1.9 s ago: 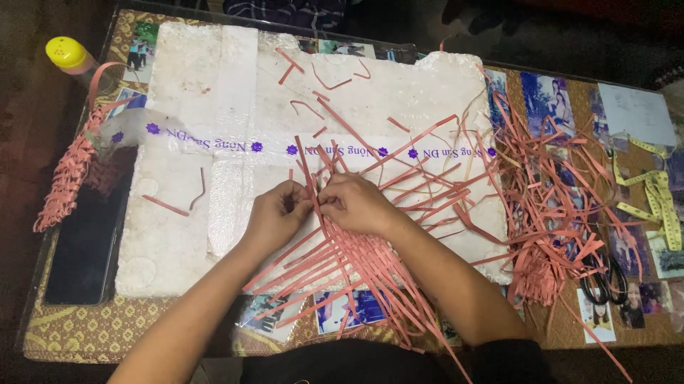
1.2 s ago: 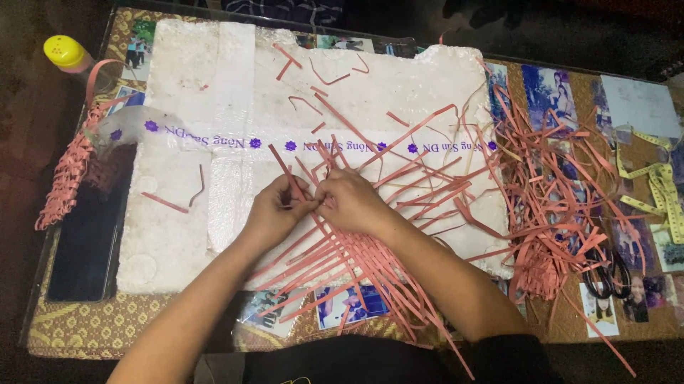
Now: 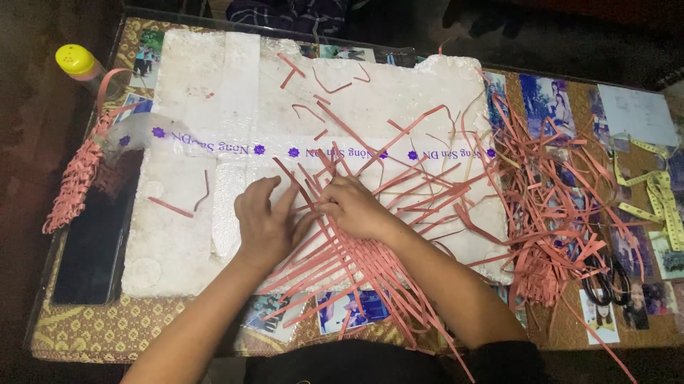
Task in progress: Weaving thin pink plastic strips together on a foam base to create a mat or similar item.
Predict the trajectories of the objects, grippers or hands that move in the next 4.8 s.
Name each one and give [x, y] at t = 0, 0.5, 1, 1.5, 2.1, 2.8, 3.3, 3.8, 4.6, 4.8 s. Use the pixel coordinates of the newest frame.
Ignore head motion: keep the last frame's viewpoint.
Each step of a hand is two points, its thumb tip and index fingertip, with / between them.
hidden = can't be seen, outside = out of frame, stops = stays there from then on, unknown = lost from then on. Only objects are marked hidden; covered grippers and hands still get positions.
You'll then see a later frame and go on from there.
pink woven strip mat: [357, 245] [356, 245] [356, 245] [357, 245] [356, 245] [360, 245] [357, 224] stops
left hand: [313, 209]/[297, 184] [322, 218]/[312, 211] [322, 217]/[318, 207] [327, 220]/[306, 208] [320, 238]/[317, 226] [347, 250]/[325, 221] stops
right hand: [323, 208]/[325, 208] [323, 206]/[326, 209] [326, 206]/[328, 211] [325, 204]/[330, 211] [325, 203]/[333, 210] [327, 207]/[323, 208] [371, 162]/[371, 164] [371, 177]/[379, 182] [362, 181]/[361, 180] [359, 188]/[356, 187]

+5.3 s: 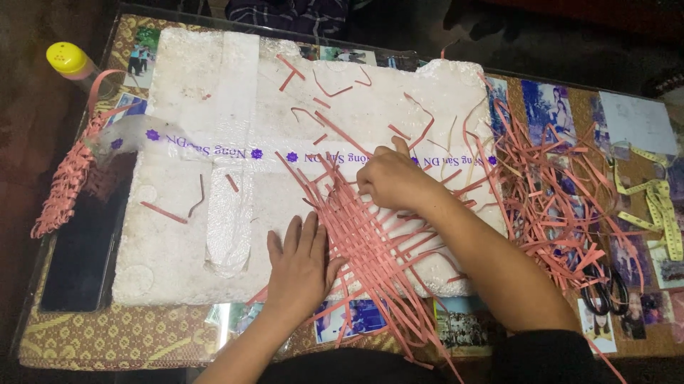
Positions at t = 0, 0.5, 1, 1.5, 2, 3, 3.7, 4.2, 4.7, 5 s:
pink woven strip mat: [353, 230] [354, 230] [354, 232] [354, 232] [354, 234] [356, 233] [354, 236] [355, 243] [342, 237] [314, 234]
left hand: [347, 258]/[322, 228] [347, 259]/[323, 229] [347, 259]/[325, 230] [347, 259]/[325, 225] [345, 259]/[319, 223] [347, 258]/[322, 227] [352, 270]/[329, 229] [354, 304]/[362, 283] [324, 284]/[337, 276] [280, 263]/[287, 260]
right hand: [363, 191]/[363, 193] [368, 187]/[368, 186] [360, 197]/[360, 198] [369, 195]/[370, 197] [368, 194]/[368, 197] [388, 234]/[389, 224] [374, 245]/[375, 228] [378, 261]/[376, 241] [359, 251]/[364, 234] [337, 249]/[337, 232]

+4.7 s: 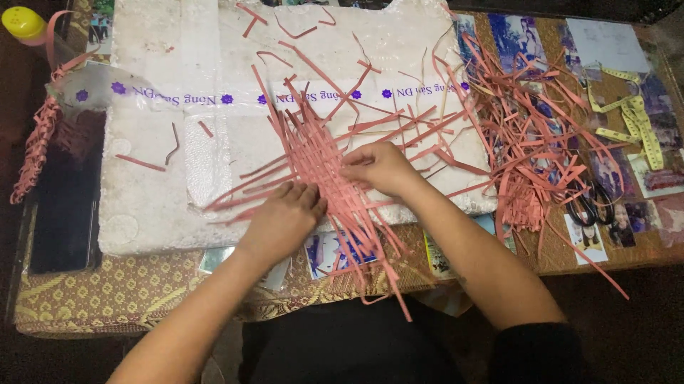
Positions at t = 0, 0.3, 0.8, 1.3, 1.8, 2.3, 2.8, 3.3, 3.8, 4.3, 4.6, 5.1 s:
pink woven strip mat: [323, 165] [294, 163] [297, 165] [298, 156] [296, 158] stops
left hand: [311, 213]/[323, 205] [265, 198]/[272, 196] [279, 220]/[290, 196] [272, 207]/[284, 189] [271, 215]/[285, 195] [266, 211]/[276, 198] [268, 219]/[283, 196] [274, 213]/[282, 204] [328, 229]/[320, 196] stops
right hand: [340, 174]/[344, 162] [316, 167]/[317, 159] [321, 188]/[316, 178] [334, 198]/[328, 198] [331, 194]/[323, 197] [332, 196]/[324, 198] [334, 198]/[321, 199] [324, 197]/[321, 199] [329, 196]/[324, 196] [338, 199]/[332, 191] [335, 189]/[341, 191] [325, 191]/[328, 191]

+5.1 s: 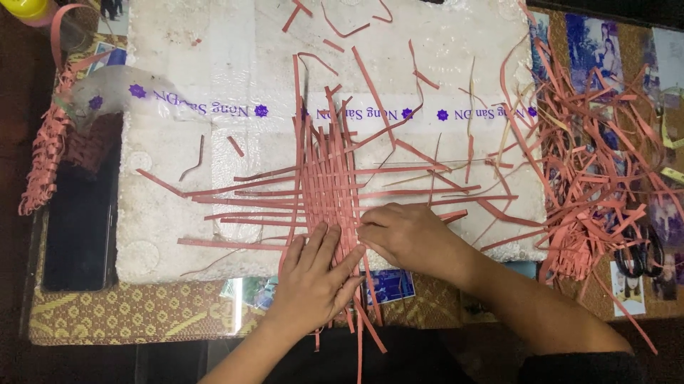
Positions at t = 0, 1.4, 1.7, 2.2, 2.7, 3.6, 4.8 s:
left hand: [361, 277]/[363, 243] [361, 279]/[364, 248] [361, 276]/[362, 248] [341, 256]/[345, 233] [309, 245]/[315, 238] [319, 243]/[329, 233] [322, 250]/[340, 239]
right hand: [363, 237]/[366, 235] outside [430, 357]/[422, 369] [365, 242]/[359, 236] [363, 244]/[359, 241] [356, 236]/[351, 234] [387, 247]/[393, 250]

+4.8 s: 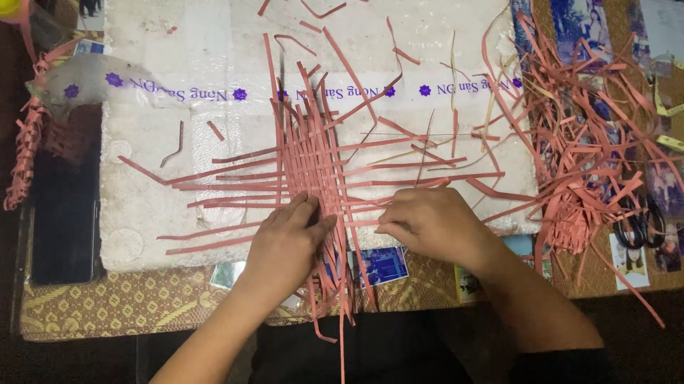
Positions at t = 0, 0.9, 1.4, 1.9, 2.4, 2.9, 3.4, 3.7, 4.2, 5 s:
left hand: [316, 235]/[334, 223] [311, 237]/[317, 226] [285, 251]/[291, 241] [257, 260]/[262, 247] [273, 256]/[289, 239] [278, 242]/[289, 231] [285, 251]/[275, 203] [281, 255]/[278, 205] [280, 216]/[274, 179] [276, 225]/[281, 214]
right hand: [380, 226]/[386, 229] [333, 219]/[330, 219] [332, 222]/[331, 221] [325, 231]/[329, 218] [330, 228]/[333, 219] stops

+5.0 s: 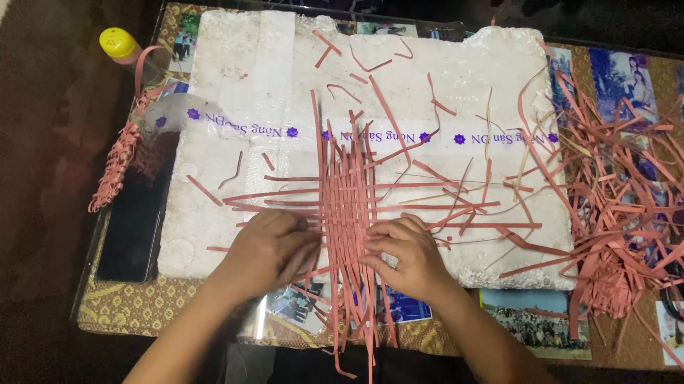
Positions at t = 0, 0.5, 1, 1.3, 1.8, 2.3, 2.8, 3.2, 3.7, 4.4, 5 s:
left hand: [313, 247]/[318, 237] [314, 278]/[315, 262] [313, 263]/[320, 256] [317, 261]/[321, 256] [328, 269]/[329, 257] [324, 264]/[330, 256] [319, 260]/[325, 252] [323, 258]/[326, 251] [319, 261]/[320, 254] [320, 271]/[315, 268] [319, 269]/[315, 265]
right hand: [361, 259]/[366, 250] [362, 258]/[365, 249] [371, 252]/[366, 250] [375, 252]/[372, 249] stops

